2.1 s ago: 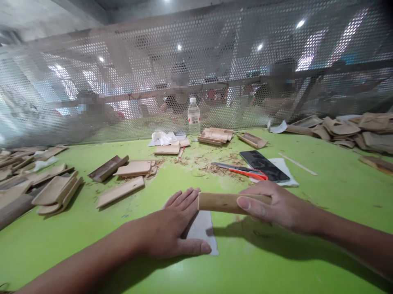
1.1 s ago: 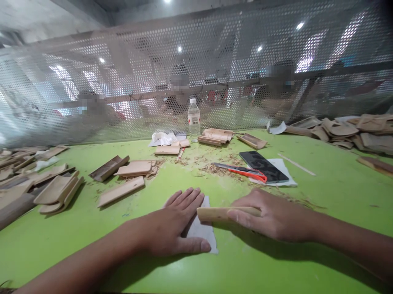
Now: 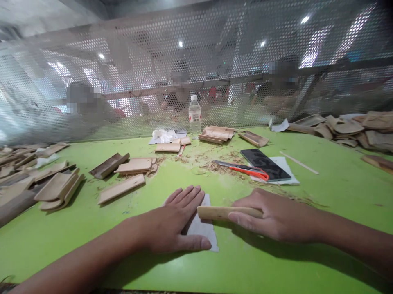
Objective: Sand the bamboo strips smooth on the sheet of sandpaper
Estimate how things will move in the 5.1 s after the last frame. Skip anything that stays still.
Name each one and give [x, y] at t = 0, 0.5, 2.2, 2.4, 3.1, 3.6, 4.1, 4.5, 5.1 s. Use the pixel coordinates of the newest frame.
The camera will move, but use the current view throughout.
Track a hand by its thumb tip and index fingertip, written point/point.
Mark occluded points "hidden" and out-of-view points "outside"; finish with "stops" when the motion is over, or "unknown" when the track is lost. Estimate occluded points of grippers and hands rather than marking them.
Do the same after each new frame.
curved bamboo strip: [229, 213] [229, 214] hidden [227, 202] [227, 219] [229, 198] [230, 215] [230, 205] [231, 208]

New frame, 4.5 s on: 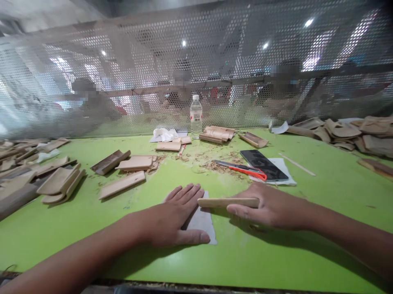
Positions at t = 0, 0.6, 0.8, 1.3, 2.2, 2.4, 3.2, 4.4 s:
curved bamboo strip: [228, 203] [229, 205] [229, 205] [229, 214] [229, 213] [229, 212] [246, 174] [228, 201]
right hand: [229, 210]/[247, 223] [229, 213]/[240, 225] [229, 214]/[242, 225] [229, 222]/[234, 236] [229, 222]/[227, 232] [229, 222]/[233, 233] [251, 167]/[267, 195] [226, 205]/[255, 213]

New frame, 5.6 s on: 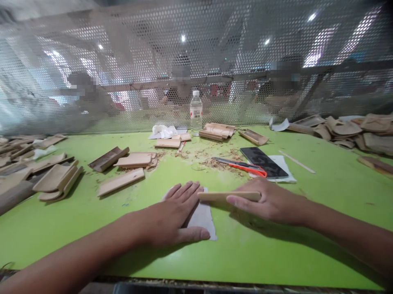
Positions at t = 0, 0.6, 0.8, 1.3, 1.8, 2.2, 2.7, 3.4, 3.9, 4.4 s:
curved bamboo strip: [228, 197] [230, 200] [229, 201] [227, 207] [227, 199] [228, 194] [227, 198] [228, 199] stops
right hand: [229, 207]/[249, 220] [230, 211]/[242, 223] [229, 212]/[243, 225] [228, 209]/[253, 221] unknown

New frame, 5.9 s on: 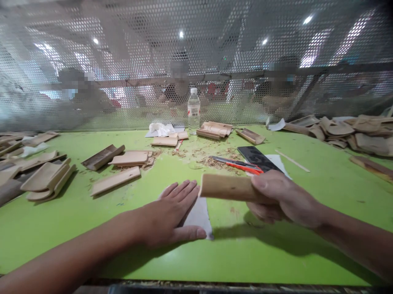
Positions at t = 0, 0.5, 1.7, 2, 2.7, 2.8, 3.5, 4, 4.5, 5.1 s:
curved bamboo strip: [236, 187] [229, 196] [226, 209] [225, 213] [225, 199] [227, 193] [222, 199] [223, 196] [221, 197] [225, 203]
right hand: [245, 183]/[268, 216] [230, 196]/[258, 209] [226, 207]/[257, 214] [225, 204]/[256, 213] [225, 198]/[253, 208] [225, 198]/[253, 207] [224, 209]/[213, 204] [226, 214]/[214, 210] [224, 206]/[214, 203] [224, 186]/[250, 203]

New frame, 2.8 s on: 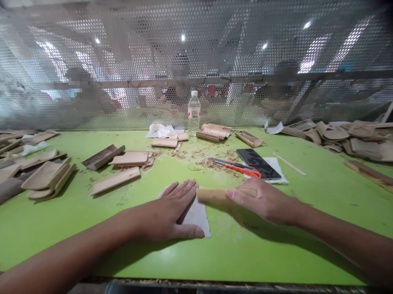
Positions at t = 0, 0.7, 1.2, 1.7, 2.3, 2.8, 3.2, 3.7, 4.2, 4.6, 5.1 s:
curved bamboo strip: [225, 195] [220, 201] [221, 198] [220, 199] [223, 205] [225, 197] [225, 198] [222, 202] [222, 190] [226, 187] [229, 202]
left hand: [207, 239]/[198, 187] [207, 236]/[195, 185] [207, 236]/[197, 185] [206, 238]/[197, 185] [206, 239]/[198, 185] [206, 237]/[198, 185] [213, 213]/[200, 215] [202, 204]/[205, 210] [207, 202]/[204, 191] [203, 221]/[196, 174] [203, 228]/[201, 186]
right hand: [223, 199]/[250, 209] [222, 210]/[211, 205] [224, 216]/[212, 212] [222, 208]/[212, 204] [223, 188]/[247, 205] [224, 180]/[249, 200] [231, 174]/[259, 210] [229, 186]/[231, 208] [225, 192]/[217, 179] [222, 193]/[230, 206] [228, 206]/[230, 215]

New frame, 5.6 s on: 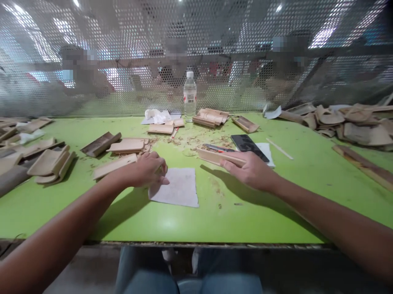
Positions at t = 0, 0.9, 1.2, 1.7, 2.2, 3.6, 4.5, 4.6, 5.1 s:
curved bamboo strip: [219, 158] [223, 153] [224, 152] [217, 166] [214, 187] [219, 194] [229, 166] [219, 164] [216, 177]
white sandpaper sheet: [176, 186] [164, 162] [162, 155] [164, 159] [184, 169] [183, 174] [188, 177] [191, 179] [195, 183]
left hand: [169, 178]/[165, 173] [154, 171]/[150, 171] [155, 170]/[158, 159] [159, 169]/[159, 174] [195, 190]/[195, 177] [203, 201]/[201, 213] [189, 190]/[187, 176] [192, 194]/[191, 178] [196, 198]/[197, 182]
right hand: [220, 162]/[212, 159] [223, 159]/[213, 151] [224, 157]/[213, 149] [221, 170]/[235, 182] [218, 190]/[236, 198] [221, 220]/[200, 197] [219, 167]/[217, 169] [216, 175]/[212, 163] [216, 186]/[211, 173]

